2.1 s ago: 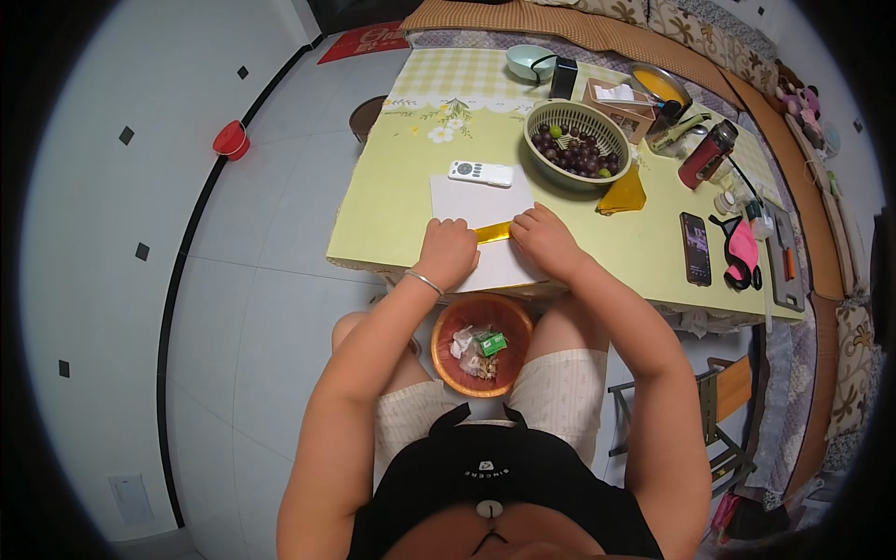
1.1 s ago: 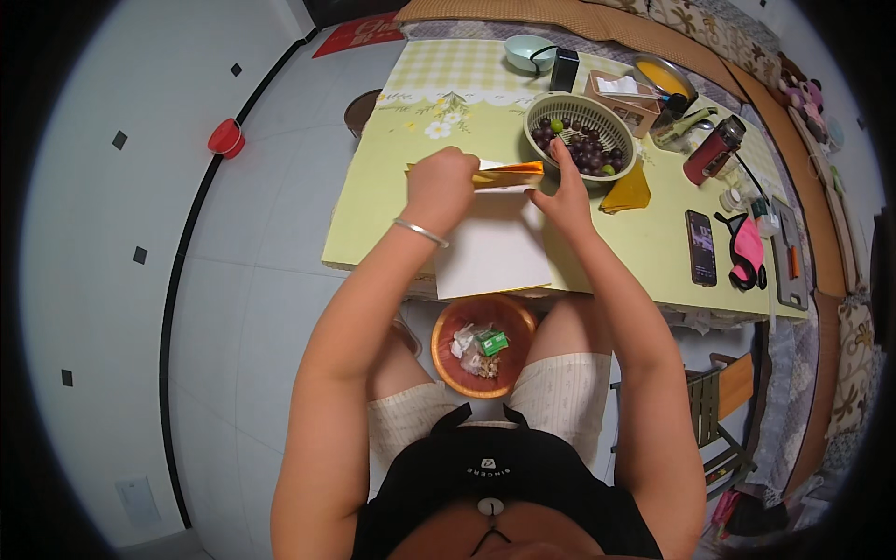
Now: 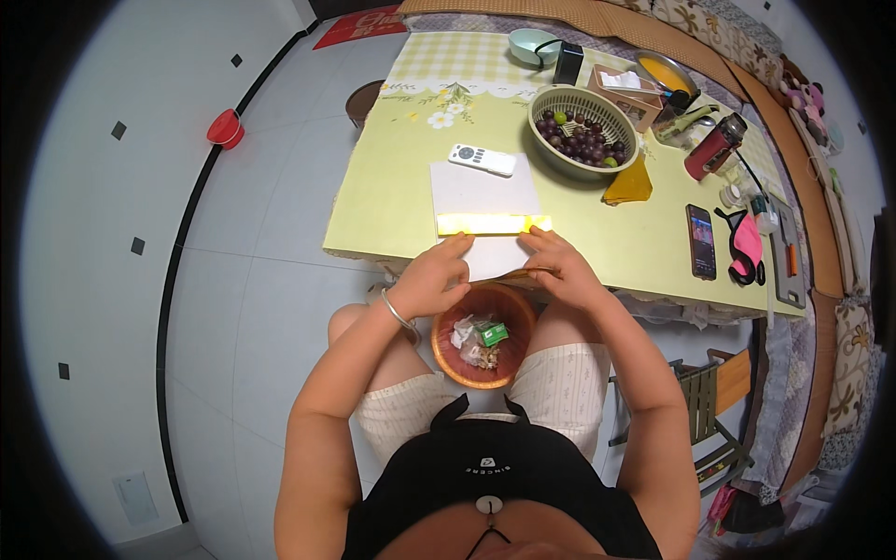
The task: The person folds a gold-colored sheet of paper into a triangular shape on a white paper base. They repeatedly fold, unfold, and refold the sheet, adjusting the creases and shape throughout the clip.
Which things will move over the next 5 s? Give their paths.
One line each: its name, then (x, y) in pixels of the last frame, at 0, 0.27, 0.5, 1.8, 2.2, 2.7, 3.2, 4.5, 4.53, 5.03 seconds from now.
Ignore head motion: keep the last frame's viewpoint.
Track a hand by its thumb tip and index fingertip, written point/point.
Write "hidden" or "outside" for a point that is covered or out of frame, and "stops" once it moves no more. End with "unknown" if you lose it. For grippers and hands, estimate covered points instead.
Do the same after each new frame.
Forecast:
gold foil paper sheet with white backing: (494, 246) (499, 242) (500, 239) (498, 224) (491, 226) (477, 232) stops
left hand: (463, 286)/(460, 283) (465, 273)/(461, 269) (468, 277)/(464, 272) (517, 276)/(502, 223) (501, 283)/(499, 232) (478, 291)/(447, 232) (483, 303)/(461, 243) (483, 252)/(475, 261) (484, 252)/(476, 261) (474, 260)/(467, 261)
right hand: (535, 275)/(528, 268) (536, 260)/(534, 254) (537, 256)/(538, 250) (536, 222)/(548, 217) (481, 270)/(485, 230) (502, 279)/(515, 224) (502, 277)/(517, 225) (488, 295)/(493, 247) (488, 295)/(493, 247) (483, 303)/(484, 251)

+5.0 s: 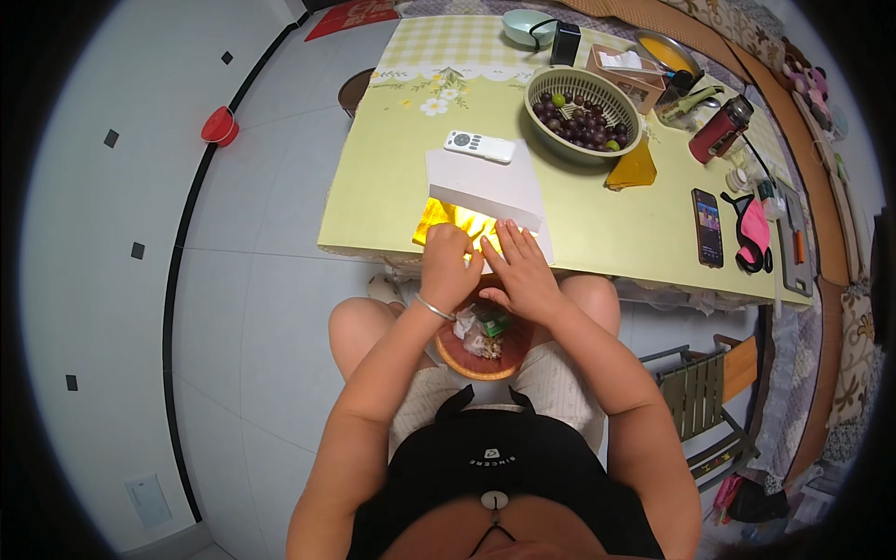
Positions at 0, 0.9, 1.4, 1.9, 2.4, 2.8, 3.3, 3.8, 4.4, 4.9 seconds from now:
gold foil paper sheet with white backing: (475, 221) (473, 239) (473, 235) (473, 232) (472, 234) (473, 232) (474, 231) (475, 232) (482, 239) (480, 242)
left hand: (473, 251)/(466, 252) (430, 271)/(441, 259) (437, 267)/(440, 260) (446, 236)/(442, 209) (449, 237)/(442, 208) (445, 241)/(444, 219) (452, 282)/(456, 241) (455, 250)/(453, 234) (461, 238)/(453, 214) (461, 232)/(457, 218)
right hand: (483, 294)/(483, 240) (510, 282)/(490, 258) (506, 273)/(492, 252) (475, 250)/(485, 251) (477, 254)/(478, 238) (477, 253)/(469, 227) (474, 254)/(468, 227) (473, 255)/(467, 227) (507, 230)/(504, 200) (501, 222)/(485, 209)

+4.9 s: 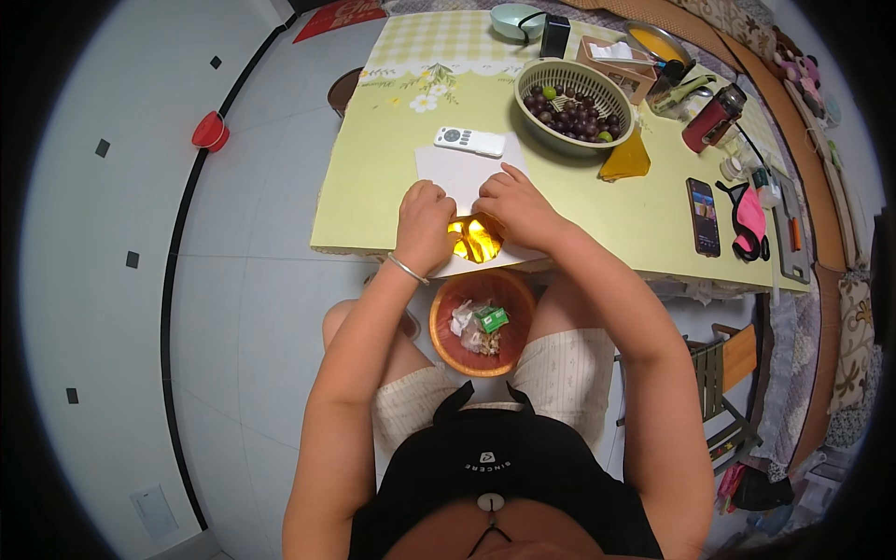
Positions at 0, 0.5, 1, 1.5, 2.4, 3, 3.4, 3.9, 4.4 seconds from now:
gold foil paper sheet with white backing: (475, 238) (470, 239) (476, 238) (472, 236) (474, 237) (472, 240) (477, 238) (463, 174) (471, 164)
left hand: (455, 228)/(450, 214) (429, 236)/(428, 238) (469, 268)/(460, 225) (474, 310)/(479, 244) (442, 261)/(446, 229) (445, 267)/(448, 236) (439, 249)/(445, 234) (411, 197)/(407, 190) (415, 183)/(417, 180)
right hand: (495, 217)/(478, 204) (497, 227)/(484, 209) (494, 234)/(480, 212) (488, 247)/(481, 203) (498, 269)/(499, 201) (497, 264)/(493, 210) (510, 248)/(493, 211) (506, 183)/(513, 174) (521, 176)/(520, 165)

